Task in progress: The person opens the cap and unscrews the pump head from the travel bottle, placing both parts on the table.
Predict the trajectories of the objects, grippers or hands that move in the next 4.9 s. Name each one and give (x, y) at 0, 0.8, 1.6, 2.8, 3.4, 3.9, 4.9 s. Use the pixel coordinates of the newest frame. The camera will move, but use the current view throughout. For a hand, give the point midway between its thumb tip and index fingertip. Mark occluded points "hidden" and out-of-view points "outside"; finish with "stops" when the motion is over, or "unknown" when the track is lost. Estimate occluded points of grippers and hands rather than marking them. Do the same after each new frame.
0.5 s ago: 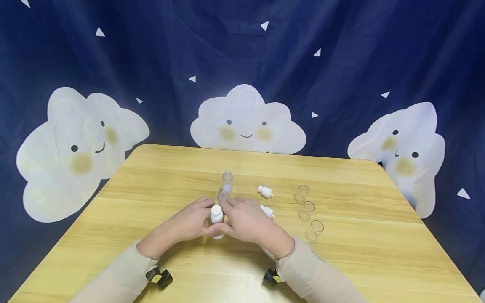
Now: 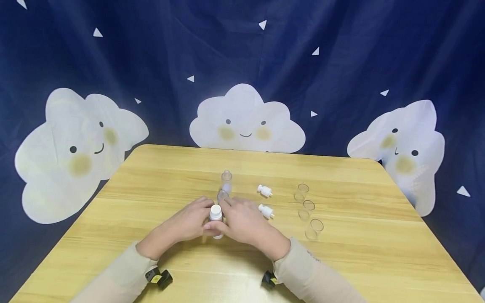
white pump head: (216, 214) (216, 214) (216, 214) (215, 214) (216, 212) (219, 207) (228, 203)
right hand: (210, 212) (213, 218) (216, 220) (211, 215) (211, 214) (215, 213) (226, 209)

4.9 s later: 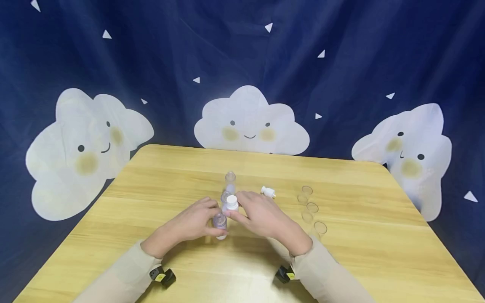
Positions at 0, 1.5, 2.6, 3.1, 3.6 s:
white pump head: (232, 204) (264, 217) (271, 229) (269, 230) (267, 230)
right hand: (229, 210) (264, 226) (272, 235) (268, 232) (266, 231)

